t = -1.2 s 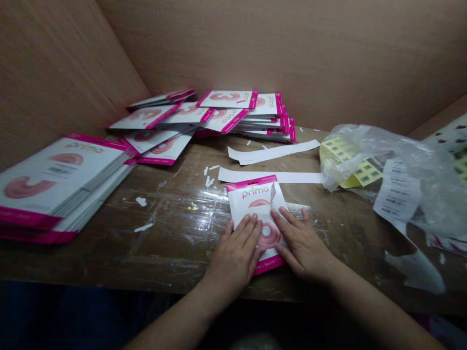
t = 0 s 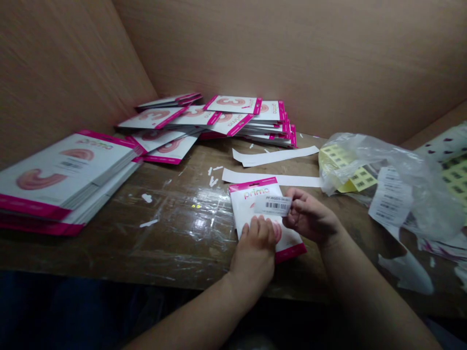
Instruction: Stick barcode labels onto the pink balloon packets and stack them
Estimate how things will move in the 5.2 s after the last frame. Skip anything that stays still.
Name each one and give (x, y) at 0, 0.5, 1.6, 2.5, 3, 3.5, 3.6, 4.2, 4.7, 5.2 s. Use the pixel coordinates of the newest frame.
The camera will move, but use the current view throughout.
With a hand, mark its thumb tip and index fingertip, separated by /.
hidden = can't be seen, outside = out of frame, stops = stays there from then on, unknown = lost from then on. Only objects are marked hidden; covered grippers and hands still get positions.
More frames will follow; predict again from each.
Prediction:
bundle of pink balloon packets: (266, 220) (266, 220) (279, 245) (202, 198) (128, 181) (20, 156) stops
bundle of pink balloon packets: (231, 113) (231, 113) (231, 113) (231, 113) (231, 113) (231, 113) (231, 113) (225, 117) (229, 117) (232, 129)
white barcode label: (273, 205) (267, 213) (285, 230) (213, 182) (146, 168) (43, 145) stops
white paper strip: (261, 215) (256, 215) (264, 237) (192, 179) hidden hidden hidden hidden hidden hidden
left hand: (267, 244)/(270, 224) (269, 243)/(270, 225) (249, 209)/(268, 202) (155, 207)/(167, 198) unknown
right hand: (287, 202)/(288, 205) (268, 209)/(278, 209) (307, 195)/(274, 203) (258, 183)/(257, 184) (249, 169)/(250, 168) (256, 123)/(241, 110) (255, 123)/(241, 113) (257, 110)/(256, 107) (250, 94)/(252, 96) (253, 138)/(266, 132)

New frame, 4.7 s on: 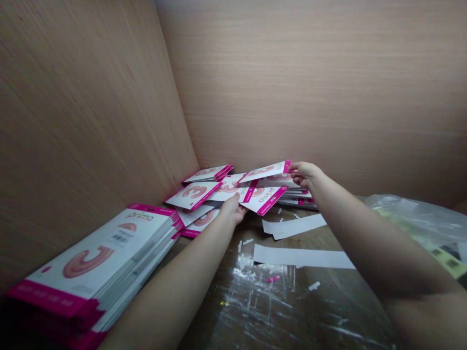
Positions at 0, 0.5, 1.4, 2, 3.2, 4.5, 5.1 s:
bundle of pink balloon packets: (263, 185) (267, 199) (386, 306) (338, 314) (363, 338) (455, 313) outside
left hand: (239, 189)/(243, 190) (259, 199)/(261, 194) outside/(302, 253) outside/(332, 325) outside/(340, 319) (312, 266)/(324, 250) (318, 278)/(298, 289)
right hand: (282, 167)/(283, 168) (293, 215)/(303, 204) outside/(449, 307) outside/(369, 299) outside/(418, 295) outside/(461, 292) outside/(373, 339)

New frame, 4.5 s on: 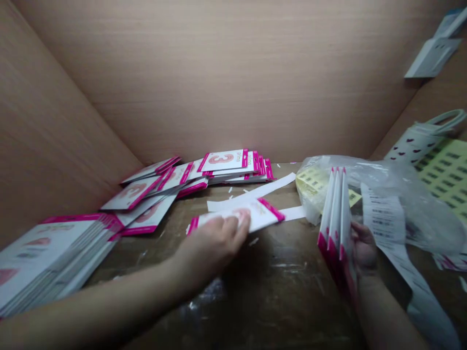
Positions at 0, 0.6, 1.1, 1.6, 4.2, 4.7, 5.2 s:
bundle of pink balloon packets: (337, 233) (263, 309) (289, 288) (267, 310) (384, 265) (323, 288) (256, 314)
white paper strip: (290, 214) (290, 214) (290, 214) (290, 214) (245, 279) (249, 275) (211, 299)
left hand: (230, 230)/(247, 215) (240, 239)/(232, 253) (236, 330)/(226, 289) outside/(244, 285) (247, 275)/(241, 273) (245, 274)/(242, 268) (213, 282)/(218, 274)
right hand: (345, 220)/(336, 218) (286, 283)/(282, 269) (296, 318)/(298, 275) outside/(278, 298) (403, 276)/(397, 275) unknown

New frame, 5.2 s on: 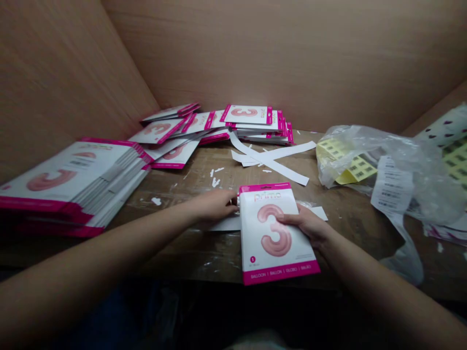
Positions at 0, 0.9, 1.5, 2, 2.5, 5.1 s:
bundle of pink balloon packets: (276, 231) (278, 216) (278, 216) (278, 216) (278, 216) (271, 233)
white barcode label: hidden hidden hidden (398, 231) (413, 225) (314, 185)
long backing strip of barcode labels: (393, 199) (393, 199) (393, 199) (406, 213) (408, 213) (388, 205)
right hand: (279, 218)/(274, 207) (349, 200)/(346, 206) (390, 234)/(404, 227) (415, 234)/(443, 220) (435, 234)/(433, 228) (292, 227)/(311, 200)

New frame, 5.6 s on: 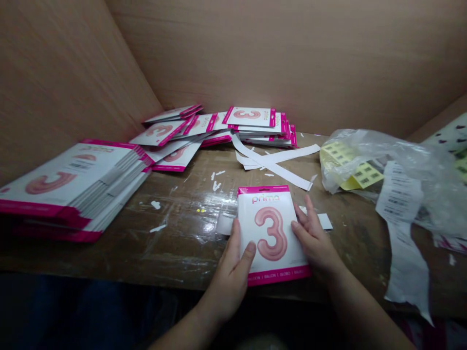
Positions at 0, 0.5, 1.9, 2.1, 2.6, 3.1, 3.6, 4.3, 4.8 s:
white barcode label: (311, 185) (306, 190) (287, 196) (291, 193) (286, 205) (280, 201) (282, 201) (271, 207) (270, 221)
white paper strip: (226, 225) (233, 223) (263, 220) (266, 220) (262, 220) (268, 229) (268, 224) (268, 223) (259, 224)
left hand: (247, 250)/(237, 225) (226, 230)/(222, 217) (258, 252)/(260, 225) (260, 252)/(261, 226) (263, 242)/(256, 219) (262, 231)/(266, 227) (267, 232)/(268, 233) (281, 251)/(274, 231) (278, 250)/(275, 234)
right hand: (300, 220)/(313, 195) (314, 230)/(307, 194) (283, 251)/(279, 218) (285, 250)/(280, 217) (284, 249)/(276, 219) (284, 249)/(273, 218) (285, 251)/(272, 217) (284, 216)/(289, 211) (269, 220)/(278, 215)

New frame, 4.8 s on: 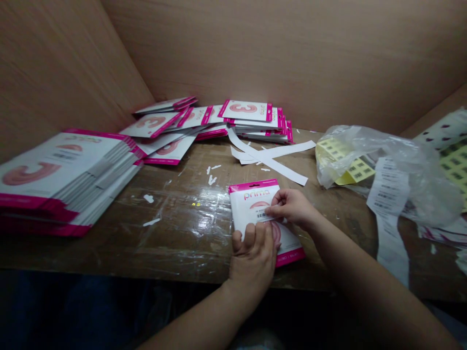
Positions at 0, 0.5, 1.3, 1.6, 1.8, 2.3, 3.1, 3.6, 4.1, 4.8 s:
bundle of pink balloon packets: (263, 223) (266, 222) (177, 192) (95, 172) (13, 151) stops
bundle of pink balloon packets: (246, 112) (246, 112) (246, 112) (246, 112) (246, 112) (240, 109) (288, 122) (271, 178) (290, 191) (263, 241)
pair of pink balloon packets: hidden hidden hidden hidden hidden hidden hidden hidden (251, 183) (247, 162)
white barcode label: (266, 214) (264, 212) (190, 173) (114, 156) (36, 138) stops
white paper strip: (255, 217) (274, 214) hidden hidden hidden hidden hidden hidden hidden hidden
left hand: (274, 242)/(271, 226) (265, 240)/(263, 224) (125, 220)/(153, 212) (115, 205)/(133, 199) (88, 172)/(87, 159) (128, 192)/(137, 188) (177, 175)/(175, 162) (258, 184)/(251, 164) (240, 191)/(241, 192) (214, 170)/(218, 174)
right hand: (265, 212)/(274, 208) (289, 204)/(298, 195) (188, 179)/(179, 183) unknown

